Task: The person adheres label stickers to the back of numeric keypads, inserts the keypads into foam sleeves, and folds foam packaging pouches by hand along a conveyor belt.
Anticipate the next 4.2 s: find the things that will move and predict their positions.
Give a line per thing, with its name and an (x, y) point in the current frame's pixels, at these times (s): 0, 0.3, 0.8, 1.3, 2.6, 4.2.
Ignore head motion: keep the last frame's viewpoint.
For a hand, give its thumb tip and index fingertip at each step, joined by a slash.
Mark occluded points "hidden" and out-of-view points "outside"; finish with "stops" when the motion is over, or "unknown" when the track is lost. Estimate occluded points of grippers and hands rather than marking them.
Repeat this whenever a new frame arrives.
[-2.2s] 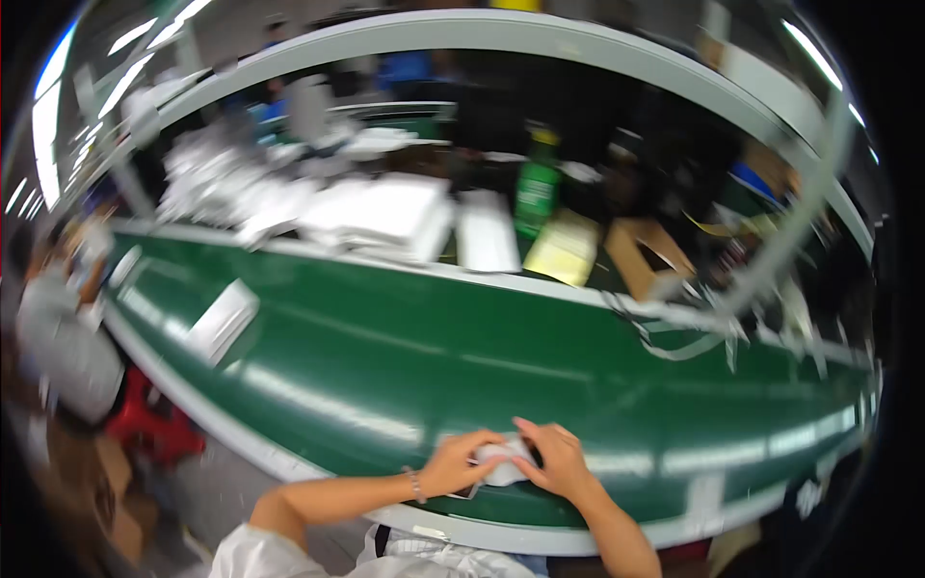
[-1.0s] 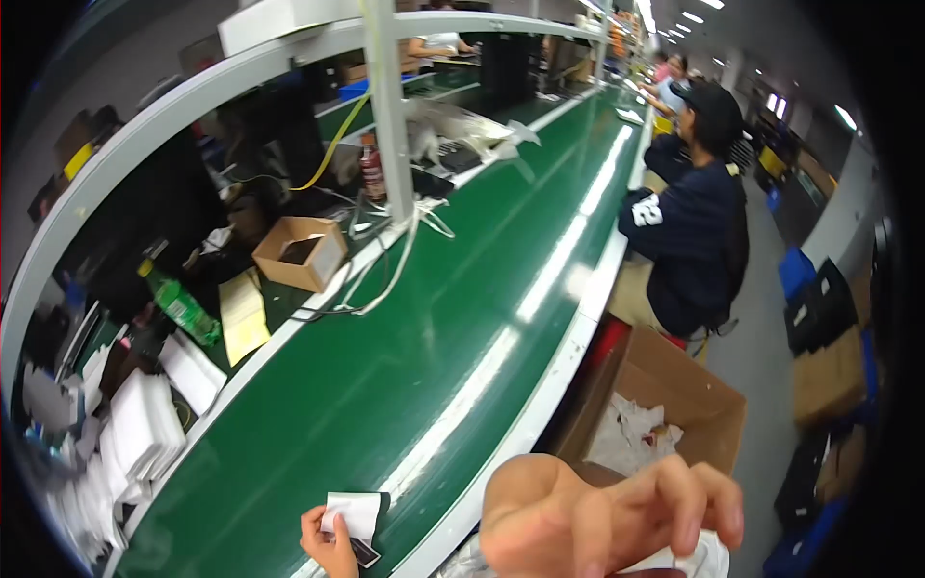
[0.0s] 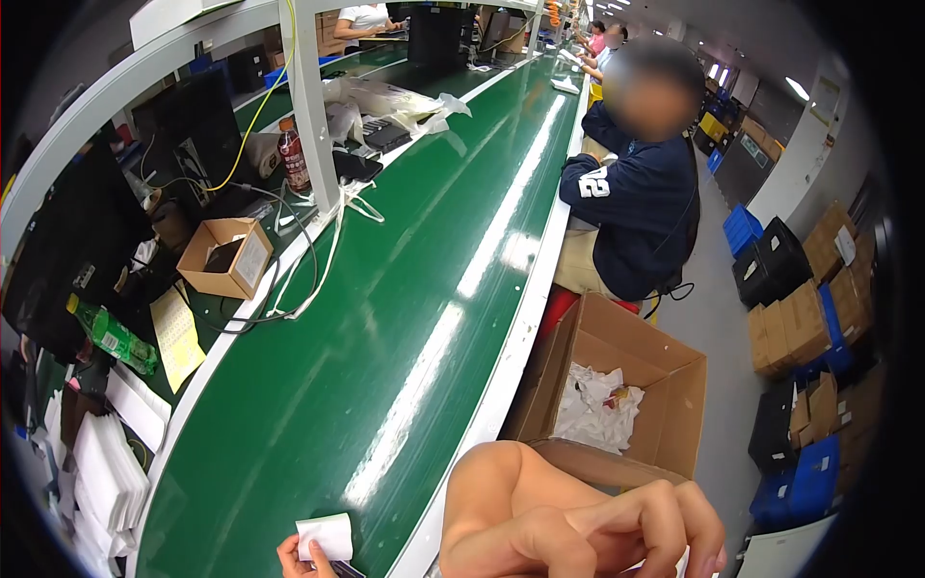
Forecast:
right hand: (684, 569)/(709, 571) (685, 570)/(712, 576) (669, 552)/(709, 550) (687, 566)/(717, 558) (709, 571)/(752, 549) (676, 517)/(715, 501)

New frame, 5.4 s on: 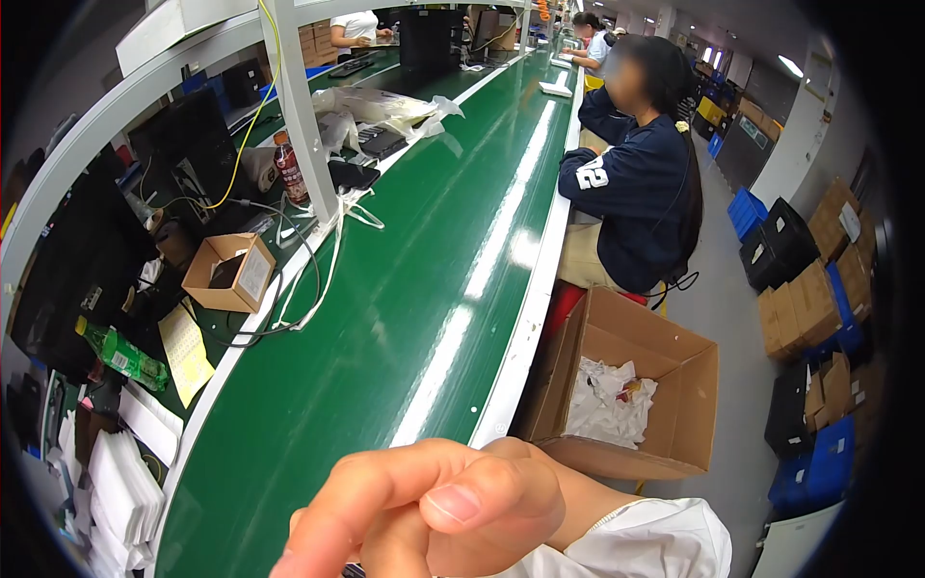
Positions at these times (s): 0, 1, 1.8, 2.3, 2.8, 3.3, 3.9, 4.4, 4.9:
right hand: (636, 506)/(591, 508) (480, 454)/(293, 470) (531, 511)/(311, 537) (549, 513)/(343, 570) (519, 530)/(305, 571) (510, 540)/(289, 576) (490, 547)/(278, 560) (406, 478)/(299, 483) (208, 457)/(202, 452)

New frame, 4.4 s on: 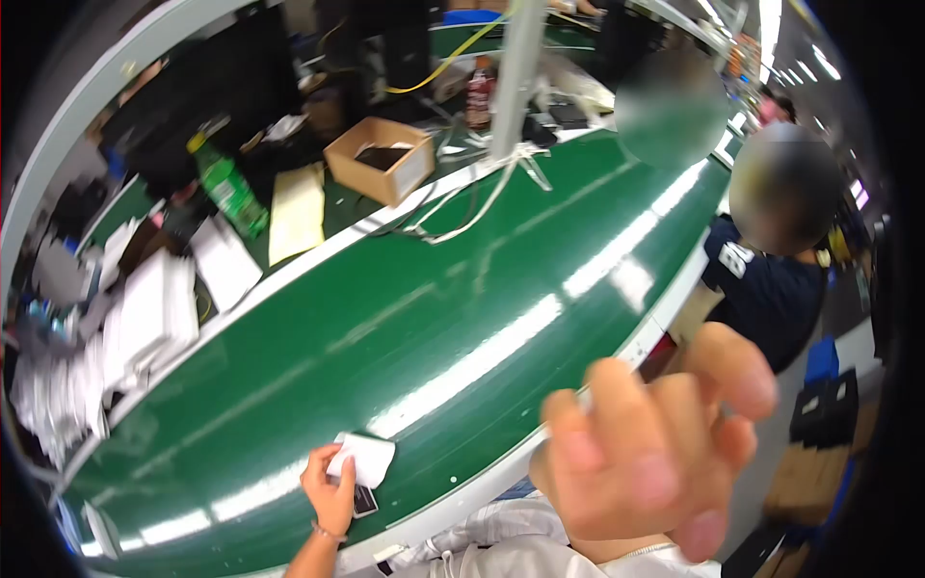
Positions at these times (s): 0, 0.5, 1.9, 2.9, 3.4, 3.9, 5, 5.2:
white backing paper strip: (364, 458) (362, 458) (353, 453) (347, 452) (347, 451) (350, 455) (338, 471) (343, 469)
black printed label sticker: (364, 500) (360, 499) (350, 495) (346, 492) (346, 492) (350, 495) (348, 505) (351, 504)
yellow sticker sheet: (296, 212) (296, 212) (285, 214) (283, 213) (284, 220) (285, 222) (304, 231) (304, 231)
left hand: (350, 462)/(340, 450) (351, 461)/(342, 447) (349, 459)/(341, 447) (343, 456)/(336, 444) (345, 456)/(336, 443) (348, 458)/(342, 446) (310, 458)/(305, 446) (317, 458)/(312, 446)
right hand: (737, 427)/(724, 411) (356, 336)/(347, 328) (301, 242)/(298, 238) (301, 241)/(300, 235) (307, 237)/(303, 233) (309, 233)/(308, 230) (324, 445)/(319, 436) (338, 452)/(336, 443)

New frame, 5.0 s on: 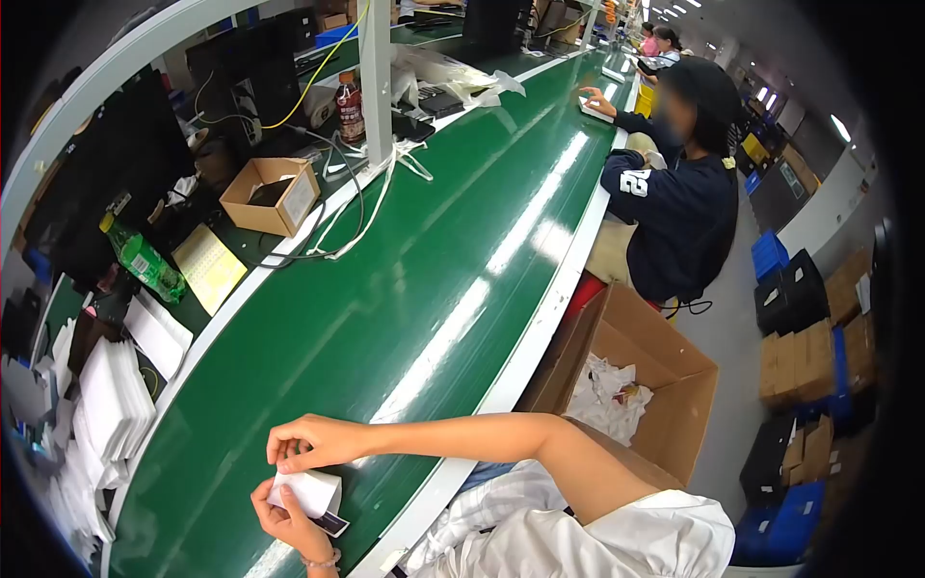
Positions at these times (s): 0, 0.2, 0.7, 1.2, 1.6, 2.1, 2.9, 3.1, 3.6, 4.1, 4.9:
white backing paper strip: (309, 493) (314, 490) (323, 493) (295, 450) (290, 432) (298, 432) (325, 453) (325, 467) (313, 468) (335, 490) (336, 490)
black printed label sticker: (331, 523) (333, 521) (340, 521) hidden hidden hidden (306, 485) (295, 479) (273, 448) (285, 457) (289, 442)
left hand: (282, 489)/(274, 480) (288, 487)/(280, 477) (292, 487)/(271, 468) (296, 480)/(285, 456) (316, 485)/(308, 469) (311, 487)/(314, 474) (300, 481)/(297, 472) (294, 479)/(286, 469) (306, 481)/(298, 475) (309, 479)/(303, 473) (312, 482)/(306, 470)
right hand: (286, 470)/(279, 464) (301, 473)/(297, 467) (319, 482)/(322, 478) (285, 419)/(287, 423) (292, 392)/(294, 400) (294, 367)/(304, 379) (284, 404)/(259, 376) (299, 456)/(287, 443) (285, 440)/(276, 417) (298, 464)/(285, 461) (300, 445)/(299, 446)

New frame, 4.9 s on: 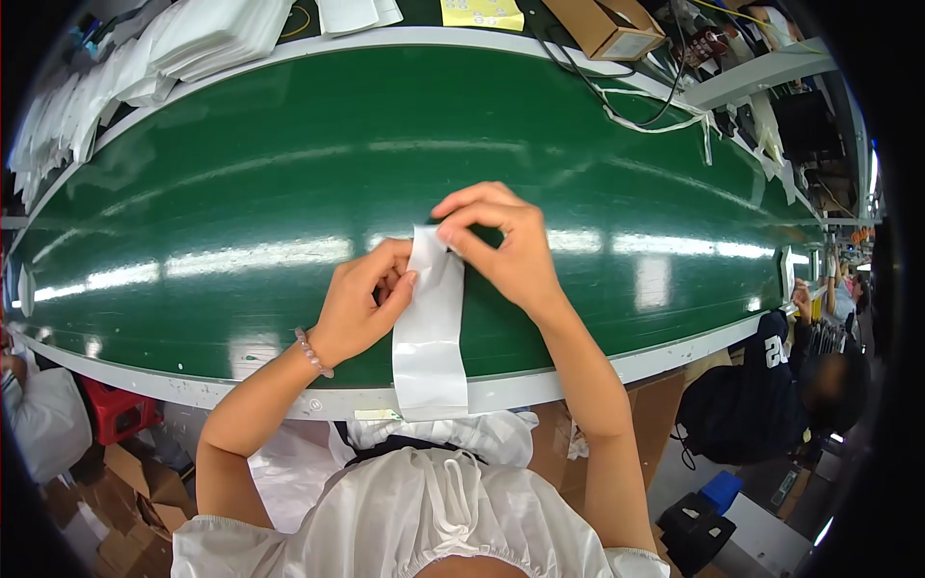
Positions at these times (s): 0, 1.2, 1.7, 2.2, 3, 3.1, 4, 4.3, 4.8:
white backing paper strip: (431, 321) (486, 198) (430, 241) (439, 274) (438, 262) (439, 268) (688, 487) hidden hidden
black printed label sticker: (437, 221) (327, 197) (357, 205) (386, 214) (399, 196) (405, 202) (395, 253) (438, 268) (467, 273)
left hand: (408, 283)/(418, 267) (389, 258)/(348, 179) (428, 325)/(397, 233) (430, 329)/(382, 225) (430, 332)/(381, 202) (429, 341)/(384, 209) (445, 328)/(450, 257) (435, 316)/(462, 273) (425, 307)/(446, 294)
right hand: (446, 237)/(444, 237) (524, 173)/(517, 141) (444, 248)/(450, 193) (448, 255)/(451, 244) (448, 258)/(455, 232) (442, 263)/(451, 235) (683, 474)/(702, 500) (681, 344)/(701, 316) (478, 233)/(466, 223)

